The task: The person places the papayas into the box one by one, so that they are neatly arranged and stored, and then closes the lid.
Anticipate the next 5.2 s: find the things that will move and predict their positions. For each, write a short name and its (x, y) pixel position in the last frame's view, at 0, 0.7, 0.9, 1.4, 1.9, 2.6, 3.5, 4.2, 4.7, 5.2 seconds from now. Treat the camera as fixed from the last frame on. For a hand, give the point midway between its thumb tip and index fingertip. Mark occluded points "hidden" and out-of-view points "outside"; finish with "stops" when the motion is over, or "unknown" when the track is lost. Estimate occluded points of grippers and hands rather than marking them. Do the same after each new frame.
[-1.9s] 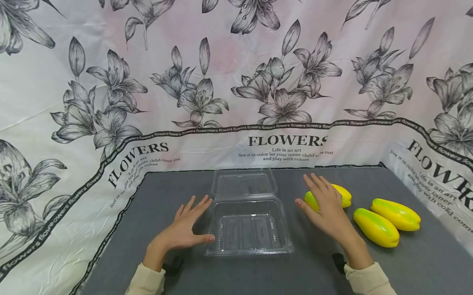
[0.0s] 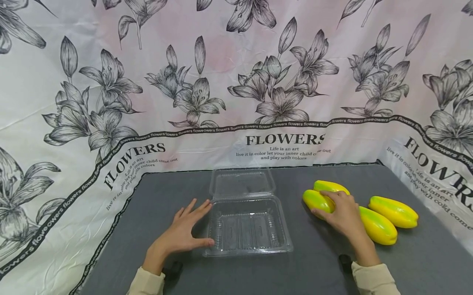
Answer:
yellow-green papaya: (319, 203) (314, 208) (314, 208) (310, 204) (294, 198) (258, 192) (227, 209) (227, 213) stops
right hand: (318, 200) (315, 203) (314, 203) (312, 200) (298, 196) (263, 189) (233, 208) (232, 211) (232, 210) (236, 206)

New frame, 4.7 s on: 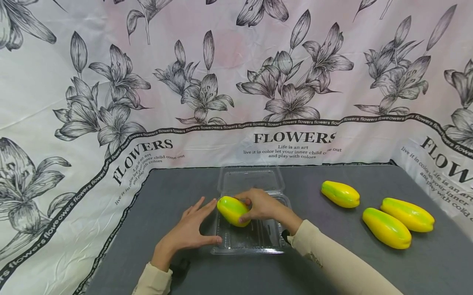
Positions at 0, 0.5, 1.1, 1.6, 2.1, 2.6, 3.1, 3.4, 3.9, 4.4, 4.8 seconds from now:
right hand: (239, 208) (244, 205) (259, 201) (275, 201) (293, 197) (315, 189) (332, 184) (339, 182) (340, 182) (338, 183) (336, 184)

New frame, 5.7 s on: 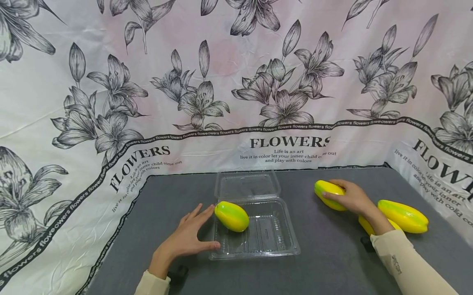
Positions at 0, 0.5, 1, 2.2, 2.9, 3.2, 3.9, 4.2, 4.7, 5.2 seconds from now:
yellow-green papaya: (331, 195) (324, 190) (312, 189) (275, 196) (244, 210) (241, 212) (230, 223) (229, 229) (230, 236) (231, 237)
right hand: (328, 186) (321, 181) (310, 180) (273, 191) (243, 206) (240, 208) (230, 219) (230, 224) (230, 231) (230, 233)

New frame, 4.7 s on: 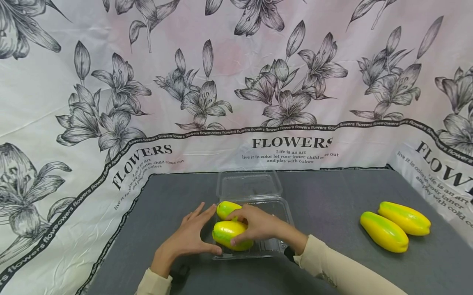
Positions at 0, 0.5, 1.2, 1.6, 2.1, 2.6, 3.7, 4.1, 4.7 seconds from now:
right hand: (232, 231) (232, 233) (233, 234) (239, 230) (256, 218) (281, 208) (322, 210) (335, 209) (356, 205)

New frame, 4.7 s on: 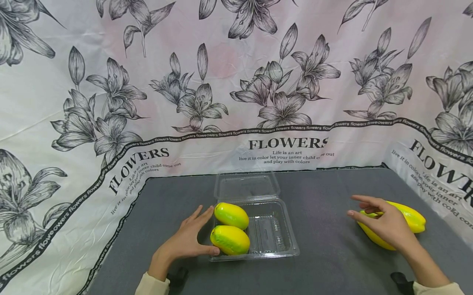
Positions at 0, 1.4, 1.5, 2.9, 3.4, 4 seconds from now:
yellow-green papaya: (377, 234) (378, 231) (378, 232) (337, 211) (309, 204) (285, 202)
right hand: (352, 204) (377, 218) (378, 218) (336, 202) (310, 196) (286, 197)

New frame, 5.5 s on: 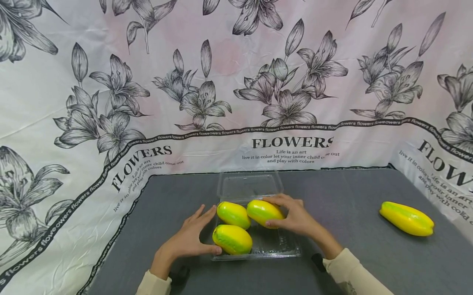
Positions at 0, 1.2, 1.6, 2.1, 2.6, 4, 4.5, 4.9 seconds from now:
right hand: (267, 210) (268, 212) (274, 208) (290, 200) (310, 194) (381, 194) (403, 199) (408, 202)

